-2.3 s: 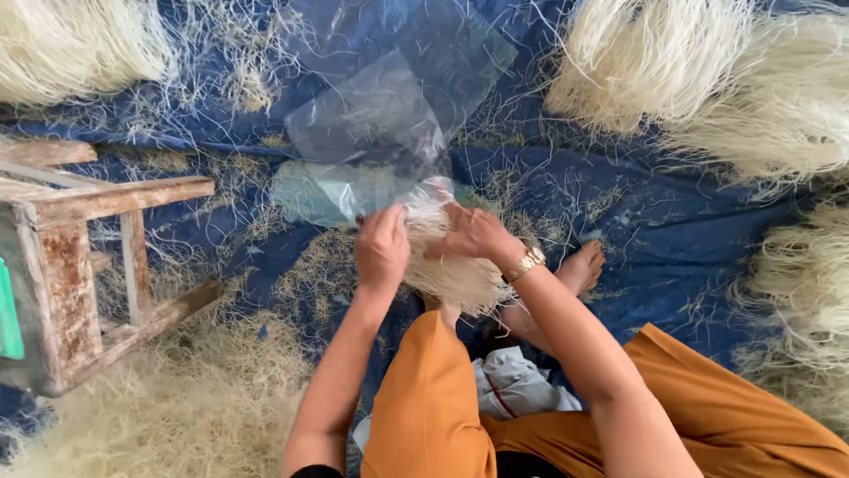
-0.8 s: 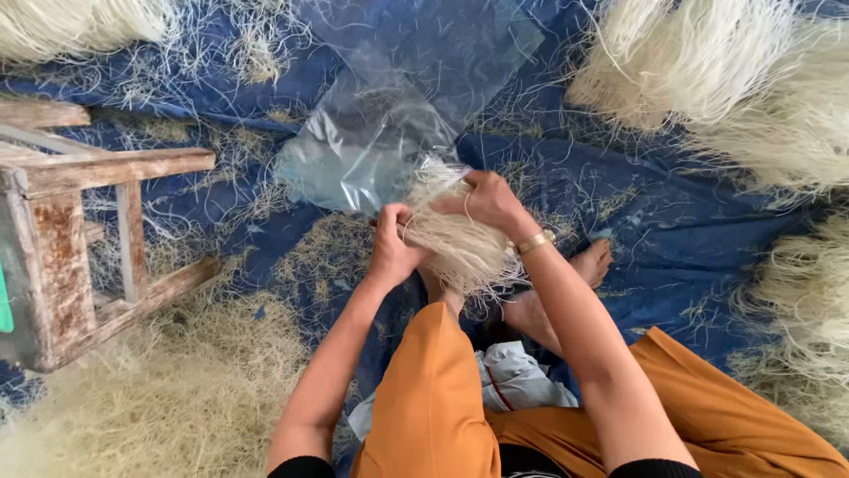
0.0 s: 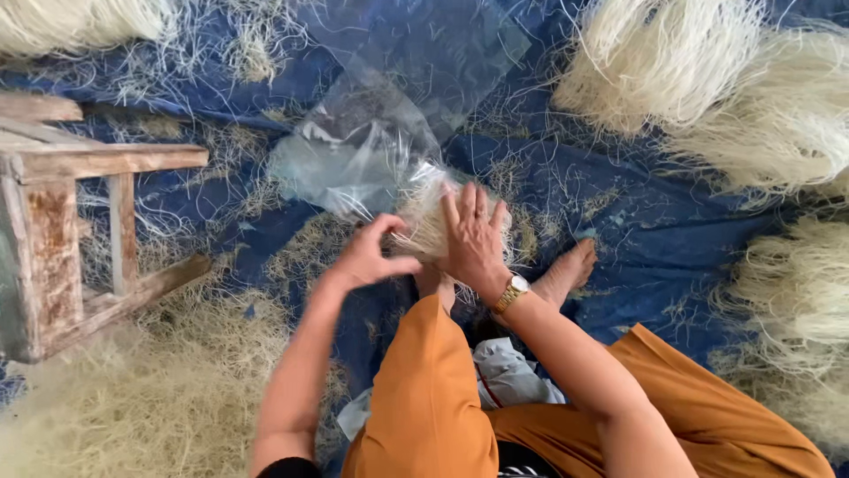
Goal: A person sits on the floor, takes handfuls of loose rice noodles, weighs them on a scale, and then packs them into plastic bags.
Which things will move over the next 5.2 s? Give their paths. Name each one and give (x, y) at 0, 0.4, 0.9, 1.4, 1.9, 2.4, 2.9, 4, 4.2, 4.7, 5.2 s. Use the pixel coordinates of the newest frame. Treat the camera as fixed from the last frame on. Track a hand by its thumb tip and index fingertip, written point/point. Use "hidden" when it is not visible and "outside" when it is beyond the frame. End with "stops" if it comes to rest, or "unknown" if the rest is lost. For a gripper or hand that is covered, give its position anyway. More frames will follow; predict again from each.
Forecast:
clear plastic bag: (365, 149) (375, 156) (379, 162) (382, 172) (387, 156) (378, 154) (376, 154) (382, 151) (381, 154) (392, 158) (392, 157)
left hand: (416, 270)/(402, 230) (417, 248)/(407, 254) (415, 250)/(405, 260) (429, 247)/(425, 257) (467, 220)/(460, 196) (463, 220)/(462, 205) (464, 222)/(452, 201) (430, 226)/(429, 221) (429, 220)/(429, 221) (458, 237)/(455, 236) (458, 240)/(453, 239)
right hand: (433, 266)/(449, 189) (446, 265)/(442, 189) (446, 262)/(445, 181) (446, 245)/(455, 180) (446, 248)/(464, 182) (482, 150)/(518, 172) (529, 179)/(518, 160) (461, 235)/(451, 230) (461, 241)/(441, 232) (458, 225)/(460, 217) (531, 187)/(532, 192)

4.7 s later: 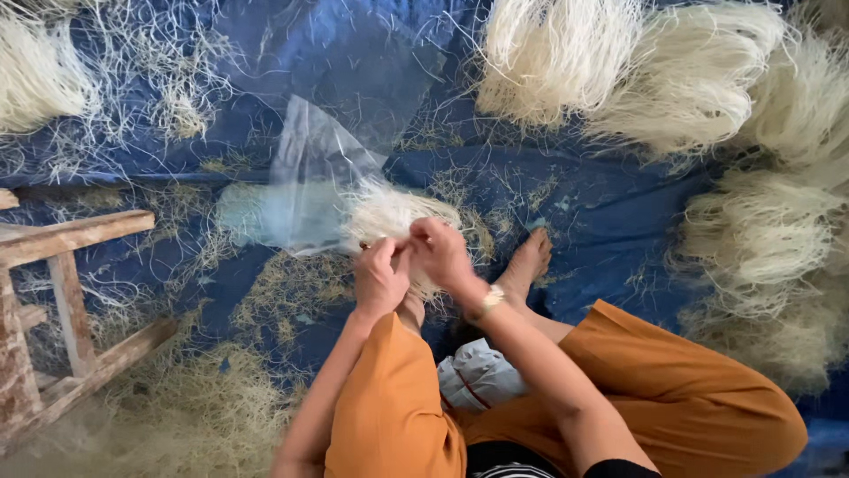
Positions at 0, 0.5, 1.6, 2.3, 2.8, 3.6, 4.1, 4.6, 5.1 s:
clear plastic bag: (332, 186) (331, 185) (336, 185) (341, 183) (345, 158) (363, 141) (370, 151) (415, 133) (378, 118)
bundle of rice noodles: (402, 231) (408, 235) (404, 233) (399, 232) (397, 208) (394, 204) (399, 202) (440, 189) (390, 211)
left hand: (409, 250)/(407, 250) (412, 254)/(406, 253) (415, 272)/(410, 249) (352, 280)/(326, 254) (376, 223)/(363, 212) (376, 190)/(374, 188) (388, 231)/(393, 225) (376, 190)/(377, 178) (374, 205)/(333, 178)
right hand: (410, 239)/(410, 231) (474, 189)/(475, 194) (411, 301)/(410, 245) (401, 267)/(391, 241) (403, 238)/(411, 185) (396, 230)/(391, 197) (406, 226)/(404, 197) (521, 191)/(516, 168) (429, 207)/(433, 184)

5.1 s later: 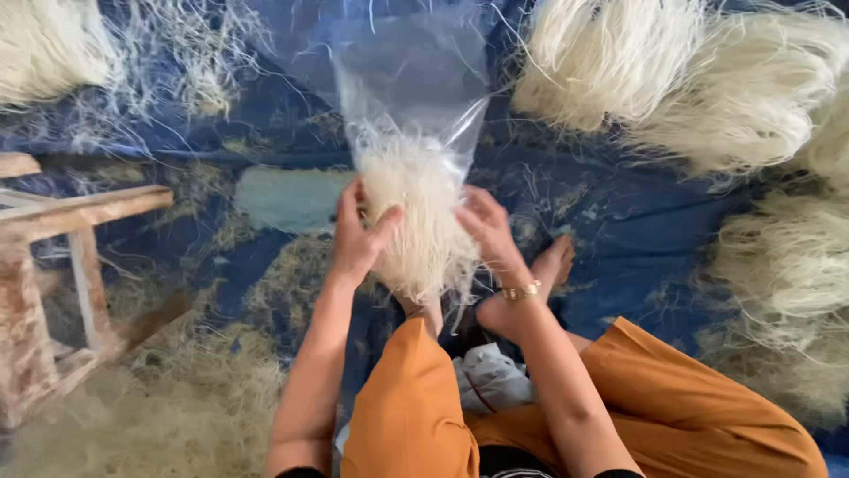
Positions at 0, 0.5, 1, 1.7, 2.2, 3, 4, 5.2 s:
clear plastic bag: (411, 117) (387, 121) (384, 116) (358, 116) (363, 136) (352, 162) (350, 202) (336, 200)
bundle of rice noodles: (415, 212) (414, 208) (410, 190) (405, 195) (401, 191) (391, 199) (390, 214) (388, 208)
left hand: (401, 208)/(361, 176) (359, 201)/(358, 192) (392, 205)/(387, 195) (379, 187)/(383, 172) (422, 205)/(426, 198) (409, 242)/(408, 247) (380, 230)/(362, 214) (357, 227)/(355, 221)
right hand: (455, 211)/(460, 187) (445, 233)/(458, 198) (391, 226)/(443, 187) (397, 221)/(401, 198) (400, 227)/(403, 208) (423, 219)/(446, 191) (411, 262)/(419, 216) (517, 205)/(536, 147)

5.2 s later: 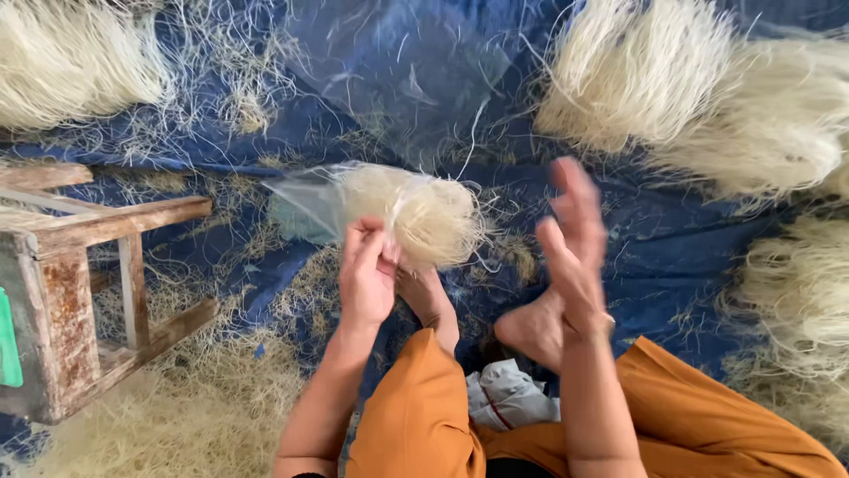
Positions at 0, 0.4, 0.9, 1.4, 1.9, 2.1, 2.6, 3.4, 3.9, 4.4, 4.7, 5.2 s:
clear plastic bag: (361, 206) (356, 212) (264, 236) outside (331, 377) (344, 329) (348, 279) (381, 300) (364, 290) (360, 267) (349, 250) (359, 269)
bundle of rice noodles: (411, 215) (386, 227) (287, 237) outside (331, 377) (356, 336) (354, 282) (381, 300) (366, 295) (360, 279) (351, 255) (362, 269)
left hand: (380, 233)/(378, 227) (357, 238)/(362, 220) (324, 247)/(340, 224) outside/(33, 430) (250, 349)/(260, 327) (316, 304)/(344, 290) (244, 265)/(249, 240) (316, 287)/(308, 271) (309, 311)/(300, 304) (353, 312)/(347, 277) (313, 264)/(328, 265) (305, 288)/(317, 295)
right hand: (542, 216)/(562, 158) (400, 314)/(409, 207) (352, 264)/(328, 234) (236, 456)/(156, 463) (335, 458)/(313, 431) (379, 332)/(365, 303) (423, 214)/(400, 218) (451, 267)/(432, 255) (453, 319)/(472, 260) (357, 319)/(337, 290) (372, 271)/(331, 247) (397, 249)/(410, 245)

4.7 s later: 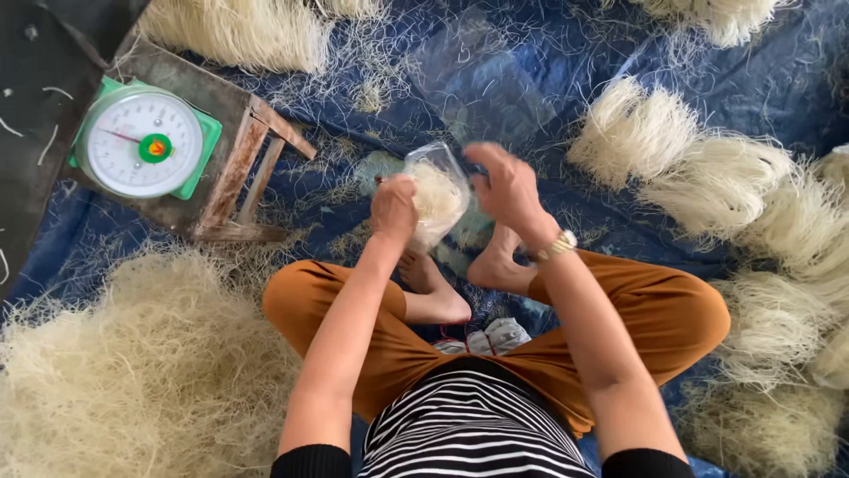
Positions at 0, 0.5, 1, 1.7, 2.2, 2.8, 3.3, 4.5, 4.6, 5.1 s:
clear plastic bag: (432, 194) (436, 208) (462, 205) (418, 166) (403, 142) (379, 80) (382, 58) (470, 207) (462, 202) (459, 197)
bundle of rice noodles: (432, 198) (439, 208) (470, 208) (418, 169) (392, 141) (366, 80) (369, 56) (450, 213) (449, 207) (460, 198)
left hand: (405, 197)/(413, 201) (392, 213)/(397, 222) (405, 202)/(410, 200) (336, 153)/(349, 143) (349, 128)/(367, 111) (326, 93)/(328, 64) (328, 87)/(327, 54) (414, 212)/(446, 181) (411, 205)/(434, 174) (420, 195)/(427, 167)
right hand: (476, 175)/(465, 147) (469, 198)/(478, 198) (512, 191)/(514, 195) (495, 146)/(482, 120) (510, 173)/(549, 184) (482, 171)/(478, 163) (393, 210)/(389, 203) (449, 197)/(444, 203) (439, 200)/(433, 195) (514, 205)/(517, 201)

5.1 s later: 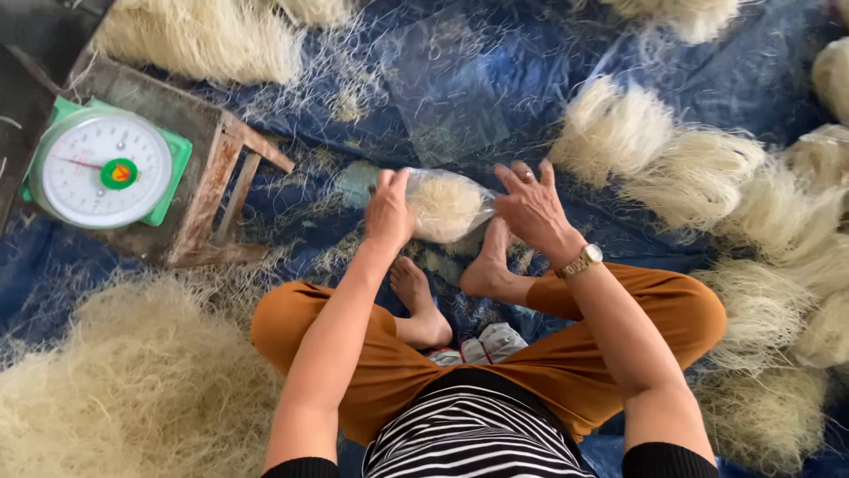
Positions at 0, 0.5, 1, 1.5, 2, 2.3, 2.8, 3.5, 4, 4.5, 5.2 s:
clear plastic bag: (444, 206) (447, 203) (448, 245) (464, 192) (502, 193) (497, 182) (457, 211) (448, 210) (451, 202) stops
bundle of rice noodles: (446, 207) (450, 209) (448, 245) (456, 185) (489, 185) (488, 177) (452, 210) (444, 211) (445, 201) (448, 204) (454, 202)
left hand: (405, 206)/(410, 178) (393, 180)/(399, 185) (401, 276)/(401, 258) (522, 136)/(523, 136) (405, 164)/(407, 161) (448, 158)/(443, 152) (442, 182)/(427, 192) (445, 174)/(423, 191) (431, 176)/(420, 166) (453, 204)/(440, 168) (464, 221)/(437, 169)
right hand: (500, 210)/(503, 207) (489, 223)/(497, 224) (456, 198)/(455, 206) (491, 240)/(493, 250) (525, 259)/(526, 259) (527, 211)/(526, 202) (485, 222)/(495, 225) (481, 244)/(448, 230) (464, 245)/(460, 235) (455, 256)/(440, 231) (465, 264)/(463, 245)

